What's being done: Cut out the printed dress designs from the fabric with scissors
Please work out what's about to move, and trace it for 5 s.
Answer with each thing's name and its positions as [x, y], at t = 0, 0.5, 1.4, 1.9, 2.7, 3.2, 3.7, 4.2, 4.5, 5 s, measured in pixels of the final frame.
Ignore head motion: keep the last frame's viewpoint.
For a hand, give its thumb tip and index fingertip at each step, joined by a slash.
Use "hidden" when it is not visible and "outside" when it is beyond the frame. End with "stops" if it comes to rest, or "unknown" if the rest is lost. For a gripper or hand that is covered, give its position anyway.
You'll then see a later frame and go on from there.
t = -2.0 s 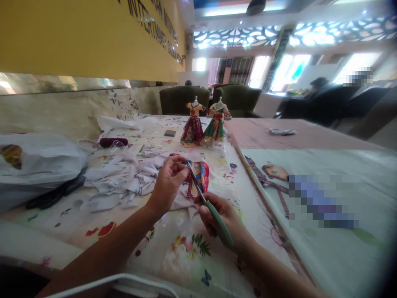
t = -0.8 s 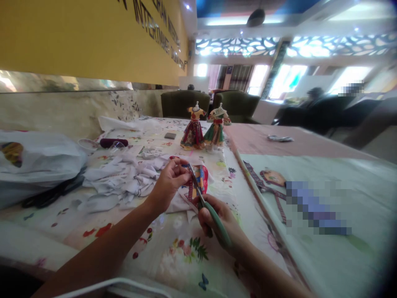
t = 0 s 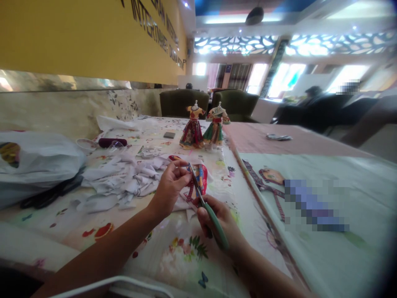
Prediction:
left hand: [194, 175]/[186, 165] [193, 175]/[186, 165] [190, 175]/[185, 161] [191, 176]/[186, 161] [190, 176]/[186, 160] [191, 178]/[187, 161] [191, 177]/[188, 162] [189, 178]/[187, 161] stops

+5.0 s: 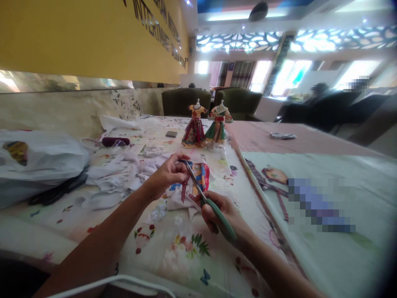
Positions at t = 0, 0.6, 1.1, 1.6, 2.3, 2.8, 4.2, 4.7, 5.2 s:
green-handled scissors: [211, 205] [214, 189] [231, 188] stops
red patterned fabric strip: hidden hidden [194, 192] [194, 187] [199, 189] [232, 183] hidden hidden hidden
left hand: [190, 178]/[189, 160] [187, 168]/[189, 159] [194, 173]/[192, 167] [191, 172]/[187, 167] [192, 173]/[186, 168] [194, 176]/[190, 172] [187, 179]/[187, 177] [190, 185]/[193, 184] [189, 188]/[190, 190]
right hand: [199, 204]/[197, 205] [218, 198]/[217, 190] [197, 208]/[194, 208] [198, 201]/[200, 204] [204, 196]/[209, 205] [229, 177]/[232, 185] [232, 210]/[230, 206] [219, 200]/[217, 204] [208, 216]/[202, 211]

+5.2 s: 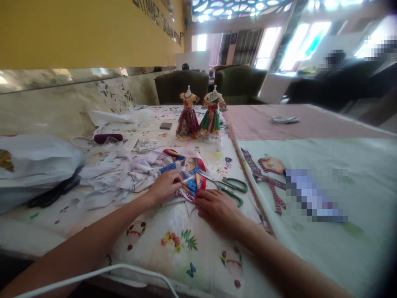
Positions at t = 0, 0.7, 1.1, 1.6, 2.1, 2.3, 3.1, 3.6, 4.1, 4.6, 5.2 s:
green-handled scissors: [222, 185] [222, 185] [222, 185] [222, 185] [222, 185] [222, 185] [220, 185] [213, 187] [213, 198] [216, 194] [220, 190]
fabric printed with a blue, orange and red dress: [190, 180] [187, 178] [188, 179] [184, 179] [187, 172] [185, 173] [183, 174] [180, 177] [185, 173] [196, 169] [195, 168]
pile of white fabric scraps: [118, 174] [118, 174] [118, 174] [116, 172] [139, 166] [140, 164] [132, 168] stops
left hand: [181, 184]/[182, 186] [171, 172]/[172, 171] [171, 182]/[171, 184] [159, 178]/[159, 169] [169, 144]/[169, 142] [169, 148]/[170, 140] [153, 190]/[152, 192] [153, 200]/[157, 187] [179, 184]/[178, 170] [201, 169]/[204, 159] [178, 192]/[182, 177]
right hand: [199, 212]/[194, 206] [201, 205]/[201, 209] [203, 205]/[201, 208] [206, 206]/[202, 210] [201, 206]/[198, 212] [206, 198]/[201, 197] [230, 191]/[224, 184] [219, 192]/[216, 181] [221, 202]/[215, 196] [224, 199]/[219, 196] [223, 195]/[216, 187]

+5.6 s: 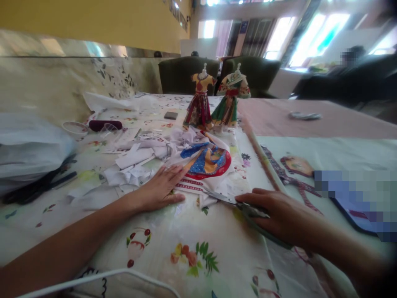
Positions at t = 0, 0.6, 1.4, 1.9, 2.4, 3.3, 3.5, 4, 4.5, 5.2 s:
green-handled scissors: [243, 208] [249, 203] [251, 185] [234, 195] [262, 203] [267, 210] [265, 207] [264, 214] stops
left hand: [185, 195]/[187, 171] [169, 177]/[162, 179] [176, 184]/[174, 161] [165, 191]/[173, 177] [171, 187]/[172, 179] [181, 222]/[195, 195] [181, 220]/[195, 193] [189, 222]/[203, 195] [190, 224]/[202, 195] [193, 223]/[201, 194]
right hand: [252, 214]/[233, 201] [261, 212]/[241, 199] [255, 189]/[231, 183] [228, 206]/[225, 191] [252, 211]/[246, 198] [261, 215]/[256, 204] [261, 213]/[257, 205] [263, 221]/[257, 213] [258, 217]/[256, 212] [245, 219]/[252, 219]

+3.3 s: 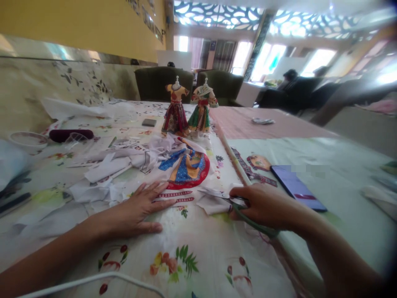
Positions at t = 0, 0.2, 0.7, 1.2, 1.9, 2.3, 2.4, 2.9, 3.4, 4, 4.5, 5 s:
green-handled scissors: [236, 204] [235, 202] [234, 209] [231, 207] [230, 209] [228, 215] [228, 213] [221, 218] [221, 219] [223, 217] [232, 208] [233, 208]
left hand: [161, 230]/[175, 201] [162, 229]/[175, 198] [170, 228]/[182, 199] [171, 230]/[182, 199] [173, 229]/[181, 199] [171, 230]/[181, 200] [171, 230]/[182, 200] [158, 187]/[162, 172] [152, 188]/[143, 191] [166, 189]/[165, 187] [177, 193]/[174, 189] [181, 194]/[184, 187]
right hand: [232, 210]/[229, 201] [232, 208]/[230, 201] [234, 215]/[230, 209] [231, 212]/[229, 208] [218, 216]/[225, 215] [217, 222]/[225, 222] [218, 222]/[225, 221] [224, 227]/[225, 225] [218, 227]/[224, 223] [217, 229]/[222, 218] [217, 209]/[221, 211] [223, 202]/[227, 215]

